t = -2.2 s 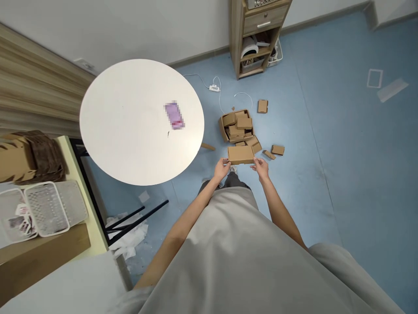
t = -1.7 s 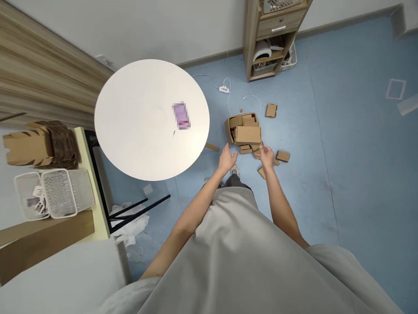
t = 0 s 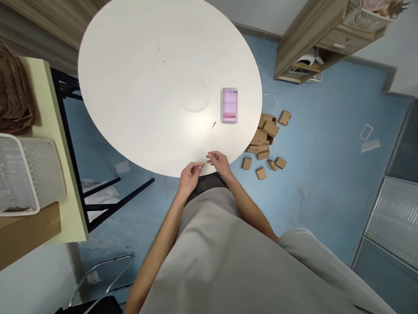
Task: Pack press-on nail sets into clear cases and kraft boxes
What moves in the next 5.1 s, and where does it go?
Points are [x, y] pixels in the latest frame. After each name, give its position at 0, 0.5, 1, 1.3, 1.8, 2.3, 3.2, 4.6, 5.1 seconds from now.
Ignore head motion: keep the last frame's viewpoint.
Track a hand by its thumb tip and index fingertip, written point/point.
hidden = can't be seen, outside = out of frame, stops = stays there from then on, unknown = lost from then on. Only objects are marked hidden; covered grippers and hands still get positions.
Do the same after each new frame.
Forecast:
left hand: [201, 166]/[203, 166] [209, 153]/[208, 155] [208, 149]/[207, 153] [199, 154]/[199, 158] [65, 188]/[79, 184] [9, 195]/outside unknown
right hand: [207, 153]/[207, 154] [220, 137]/[219, 140] [221, 133]/[220, 138] [214, 137]/[213, 141] [81, 158]/[98, 157] outside outside outside outside

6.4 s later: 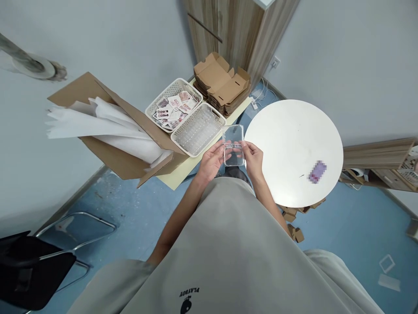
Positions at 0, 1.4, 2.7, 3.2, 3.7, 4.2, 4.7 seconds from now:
clear hinged plastic case: [233, 146] [232, 148] [223, 151] [248, 150] [256, 159] hidden hidden
right hand: [242, 140]/[238, 142] [238, 144]/[236, 144] [223, 146]/[227, 143] [253, 149]/[250, 153] [260, 159]/[260, 161] [223, 119]/[223, 120] [165, 119]/[167, 111]

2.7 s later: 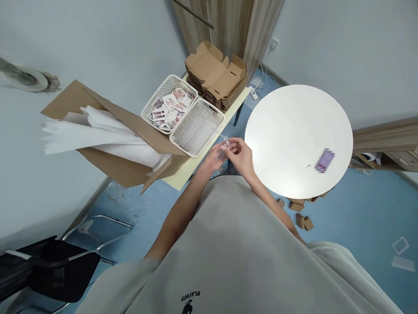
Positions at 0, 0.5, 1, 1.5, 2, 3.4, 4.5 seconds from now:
clear hinged plastic case: [223, 149] [250, 145] [259, 153] hidden hidden hidden hidden
white card of press-on nails: hidden hidden hidden hidden [167, 113] [198, 115] [232, 134]
right hand: [223, 145]/[226, 141] [255, 143]/[253, 147] [264, 152]/[263, 154] [221, 115]/[222, 116] [162, 120]/[163, 112] [204, 114]/[206, 115] [237, 136]/[237, 135]

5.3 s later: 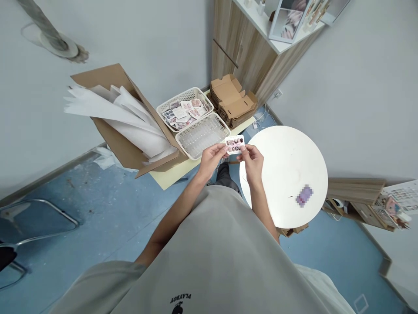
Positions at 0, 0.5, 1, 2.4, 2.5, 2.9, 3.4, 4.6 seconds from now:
white card of press-on nails: [234, 144] [237, 144] [243, 144] [245, 147] [244, 148] [245, 146] [246, 149] [245, 178]
left hand: [230, 146]/[229, 147] [234, 147]/[232, 147] [236, 149]/[234, 143] [238, 149]/[236, 147] [237, 149]/[235, 149] [244, 154]/[241, 153] [237, 152]/[236, 148] [242, 181]/[243, 181]
right hand: [242, 146]/[241, 147] [237, 150]/[237, 147] [249, 147]/[247, 150] [251, 150]/[248, 150] [251, 150]/[249, 149] [243, 153]/[244, 149] [250, 152]/[245, 151] [249, 179]/[248, 178]

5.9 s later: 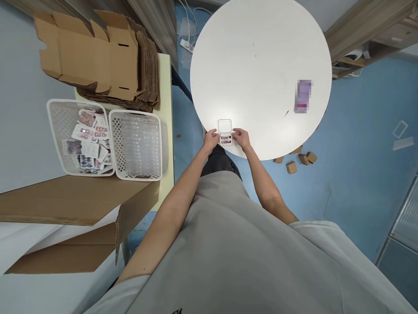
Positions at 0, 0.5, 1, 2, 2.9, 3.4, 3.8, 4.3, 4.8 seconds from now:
clear hinged plastic case: [225, 133] [226, 139] [225, 133] [223, 130] [223, 118] [223, 111] stops
white card of press-on nails: [226, 139] [226, 141] [225, 133] [223, 129] [223, 118] [223, 111] stops
white foam wrapping sheet: hidden hidden hidden hidden hidden outside [16, 276] hidden hidden
left hand: [222, 135]/[218, 129] [220, 137]/[220, 132] [224, 135]/[222, 138] [220, 134]/[213, 131] [179, 148]/[164, 135] [19, 311]/[3, 296] outside/[42, 293] [1, 303]/outside [93, 188]/[36, 169]
right hand: [232, 133]/[232, 130] [232, 135]/[231, 133] [229, 130]/[232, 123] [226, 131]/[229, 138] [202, 111]/[208, 109] outside/[4, 264] [5, 249]/[26, 239] unknown

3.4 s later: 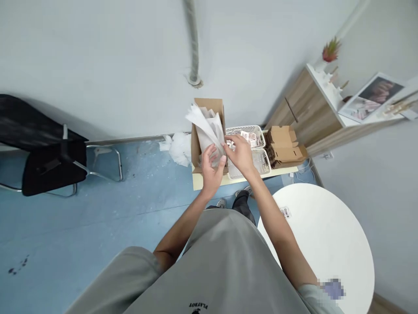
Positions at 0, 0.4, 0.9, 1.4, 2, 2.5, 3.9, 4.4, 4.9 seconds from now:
white foam wrapping sheet: [216, 135] [206, 137] [244, 104] [342, 168] [319, 238] [298, 231] [304, 232] [302, 235] [300, 236]
left hand: [224, 157]/[216, 144] [204, 159]/[201, 150] [216, 145]/[211, 135] [278, 176]/[276, 156] [289, 238]/[280, 230] [283, 233]/[279, 227] [281, 223]/[280, 223] [281, 216]/[289, 213] [277, 218]/[285, 207]
right hand: [220, 141]/[221, 139] [211, 129]/[210, 132] [254, 107]/[254, 118] [376, 182]/[360, 188] [332, 241]/[330, 247] [310, 238]/[310, 237] [299, 258]/[290, 255] [288, 258]/[283, 260] [283, 264]/[280, 264]

